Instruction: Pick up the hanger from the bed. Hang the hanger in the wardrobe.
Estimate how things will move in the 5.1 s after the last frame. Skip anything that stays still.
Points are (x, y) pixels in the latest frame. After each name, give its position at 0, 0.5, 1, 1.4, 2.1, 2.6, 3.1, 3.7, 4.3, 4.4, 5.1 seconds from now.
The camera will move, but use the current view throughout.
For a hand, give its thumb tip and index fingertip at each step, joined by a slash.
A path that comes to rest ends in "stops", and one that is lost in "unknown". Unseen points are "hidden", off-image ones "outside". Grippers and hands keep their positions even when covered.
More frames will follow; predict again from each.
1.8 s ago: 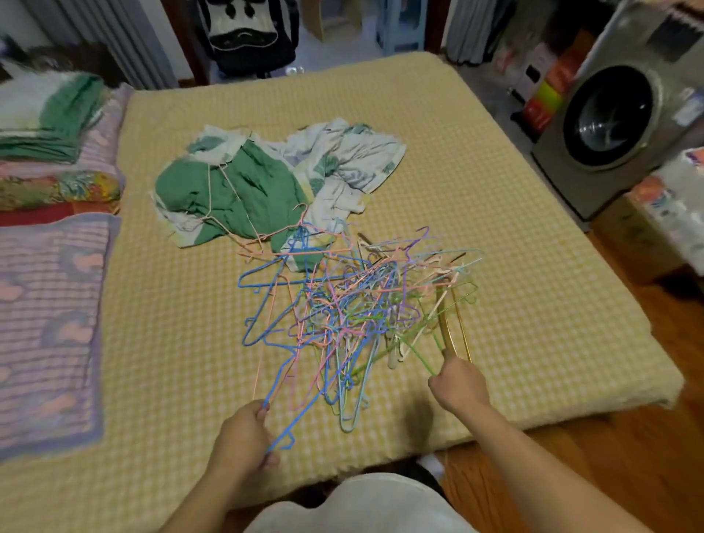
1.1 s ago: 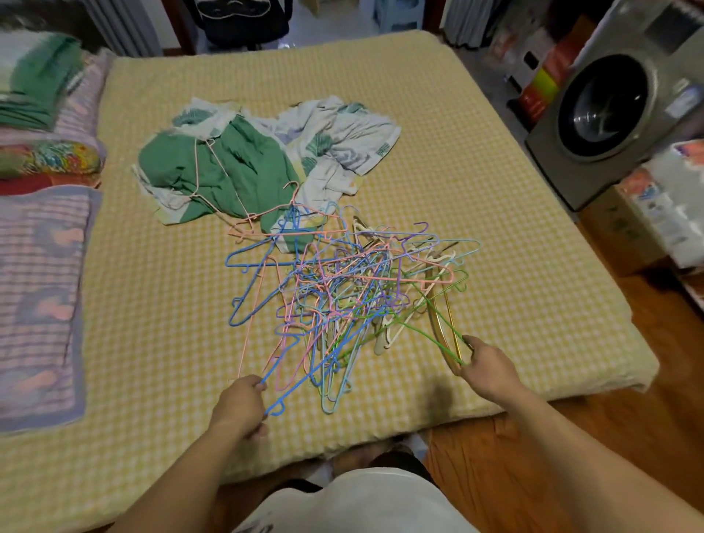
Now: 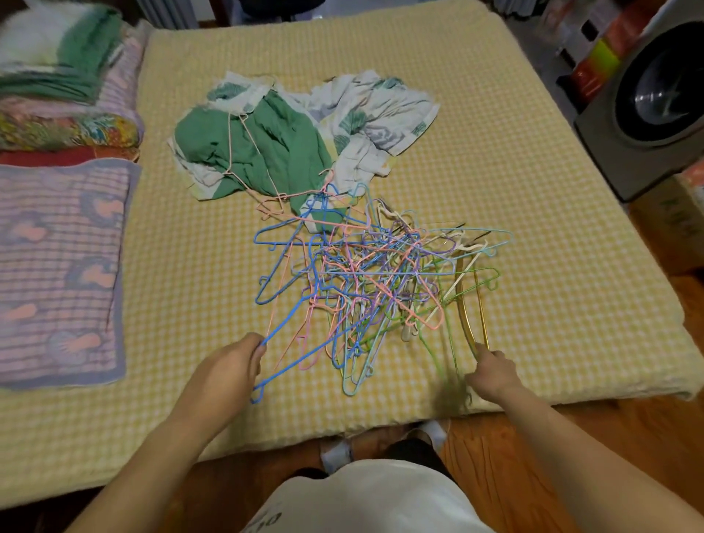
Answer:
blue hanger: (305, 335) (328, 351) (161, 335) (148, 345) (207, 274) outside hidden hidden hidden hidden hidden
pink hanger: (280, 297) (280, 297) (280, 297) (265, 313) (372, 355) hidden hidden hidden hidden hidden hidden
left hand: (259, 346)/(256, 360) (301, 377)/(305, 387) (138, 400)/(148, 406) (140, 399)/(150, 398) (220, 355)/(224, 321) outside unknown
right hand: (468, 374)/(480, 345) (445, 367)/(456, 348) (354, 379)/(349, 383) (268, 352)/(269, 351) (373, 360)/(373, 334) outside unknown

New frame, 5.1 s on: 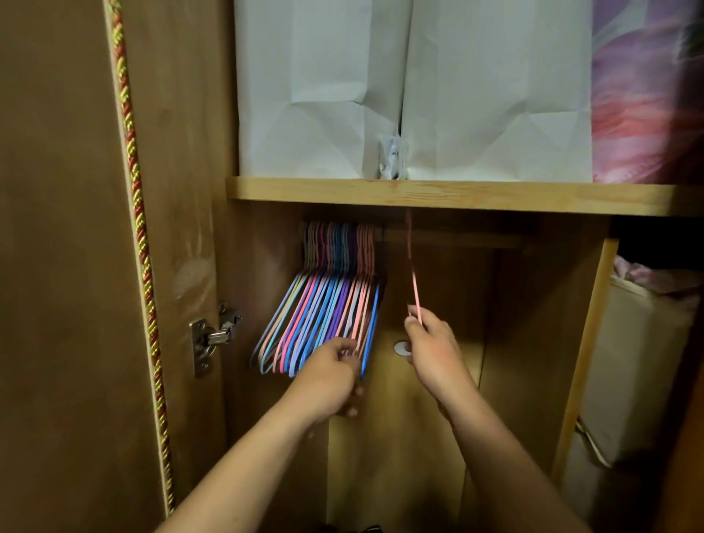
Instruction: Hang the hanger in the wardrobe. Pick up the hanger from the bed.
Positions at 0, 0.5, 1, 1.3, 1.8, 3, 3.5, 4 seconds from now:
pink hanger: (415, 290) (379, 310) hidden hidden hidden hidden hidden hidden
left hand: (354, 355)/(359, 342) (322, 355)/(329, 346) (282, 451)/(299, 438) outside unknown
right hand: (412, 314)/(409, 301) (368, 330)/(370, 321) (317, 408)/(318, 383) outside unknown

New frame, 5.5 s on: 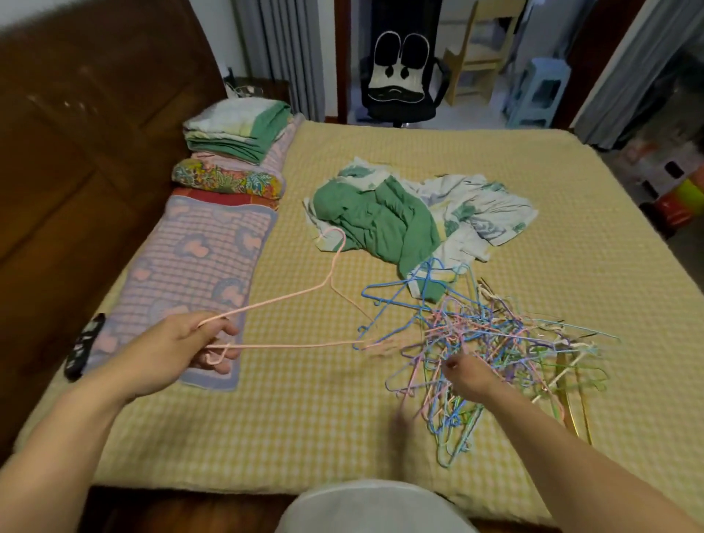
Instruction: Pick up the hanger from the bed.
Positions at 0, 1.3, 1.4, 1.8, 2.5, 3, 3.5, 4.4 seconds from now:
pale pink hanger: (306, 313) (306, 358) (306, 362) (333, 338) (439, 308) (441, 317) (450, 316) (483, 443)
pink hanger: (427, 346) (430, 376) (431, 378) (461, 366) (485, 309) (477, 314) (452, 363) (478, 441)
left hand: (233, 316)/(235, 336) (255, 414)/(268, 409) (255, 412)/(271, 406) (285, 368)/(300, 363) (377, 361)/(389, 347) (420, 352)/(427, 350) (417, 341)/(405, 365) (419, 301)/(404, 303)

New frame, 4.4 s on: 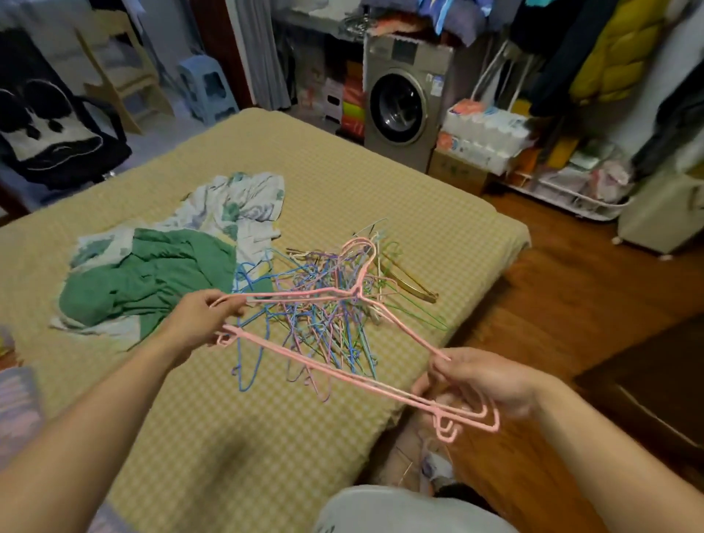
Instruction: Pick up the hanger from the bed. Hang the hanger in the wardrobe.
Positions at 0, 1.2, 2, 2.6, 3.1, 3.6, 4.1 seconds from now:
pale pink hanger: (347, 335) outside hidden hidden hidden hidden hidden
pink hanger: (361, 343) outside hidden hidden hidden hidden hidden
left hand: (244, 298)/(235, 311) outside outside unknown
right hand: (426, 363)/(422, 384) outside unknown

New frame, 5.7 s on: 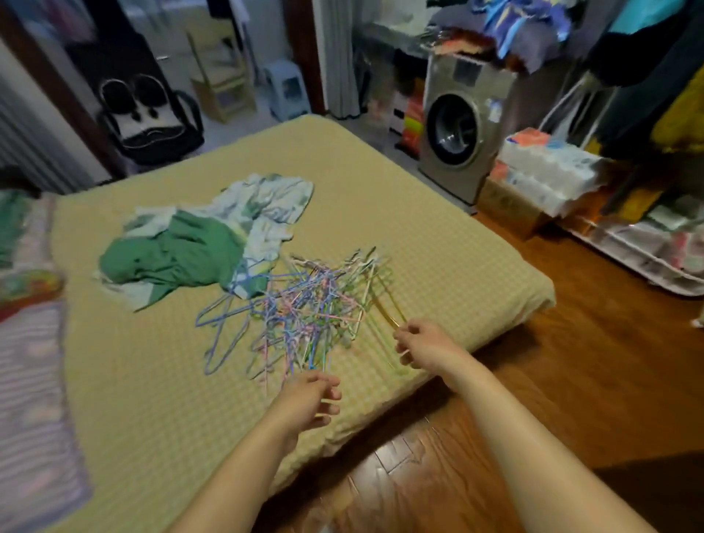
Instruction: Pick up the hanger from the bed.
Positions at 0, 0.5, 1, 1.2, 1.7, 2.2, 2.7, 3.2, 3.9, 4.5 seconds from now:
green hanger: (380, 335) (380, 335) (380, 335) (368, 343) (370, 305) (387, 298) (388, 296) (403, 244) (400, 299) (360, 239)
pink hanger: hidden (328, 298) (328, 298) (328, 298) (328, 298) (328, 298) (324, 286) (294, 275) (305, 275) (303, 275)
left hand: (330, 389)/(340, 384) (270, 374)/(277, 376) (293, 371)/(300, 374) (287, 383)/(297, 382) (331, 324)/(330, 326) (366, 293)/(352, 286) (352, 279)/(350, 287) (300, 263)/(303, 270) (307, 266)/(310, 273) (312, 272)/(315, 282)
right hand: (398, 335)/(395, 343) (381, 346)/(378, 350) (375, 336)/(375, 333) (381, 352)/(386, 359) (395, 289)/(401, 297) (415, 281)/(420, 290) (420, 277)/(422, 286) (424, 252)/(416, 253) (437, 289)/(429, 291) (399, 227)/(395, 231)

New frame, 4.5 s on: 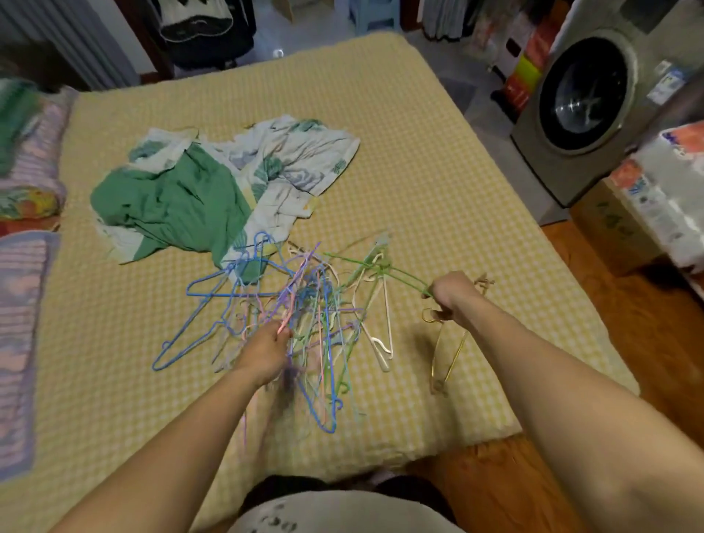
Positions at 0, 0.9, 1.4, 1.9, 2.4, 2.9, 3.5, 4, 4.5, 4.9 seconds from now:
green hanger: (380, 269) (407, 279) (391, 272) (389, 255) (381, 176) (394, 260) (430, 270) (429, 285) (417, 288) (456, 294)
pink hanger: (289, 302) (260, 279) (202, 258) (189, 293) (199, 306) (169, 339) (170, 306) (170, 283) (201, 312) (195, 274)
purple hanger: (297, 284) (266, 282) (259, 279) (250, 340) (278, 363) (270, 368) (302, 358) (322, 361) (325, 404) (374, 395)
left hand: (285, 329)/(287, 341) (244, 297)/(253, 317) (69, 212)/(97, 236) (87, 201)/(101, 226) (21, 162)/(48, 201) outside/(13, 226) outside outside outside/(17, 226) outside
right hand: (432, 294)/(425, 292) (432, 340)/(417, 335) (423, 340)/(402, 332) (394, 326)/(389, 324) (398, 264)/(382, 273) (398, 334)/(391, 337) (424, 335)/(416, 337) (436, 356)/(427, 358) (434, 365)/(434, 371) (471, 375)/(465, 381)

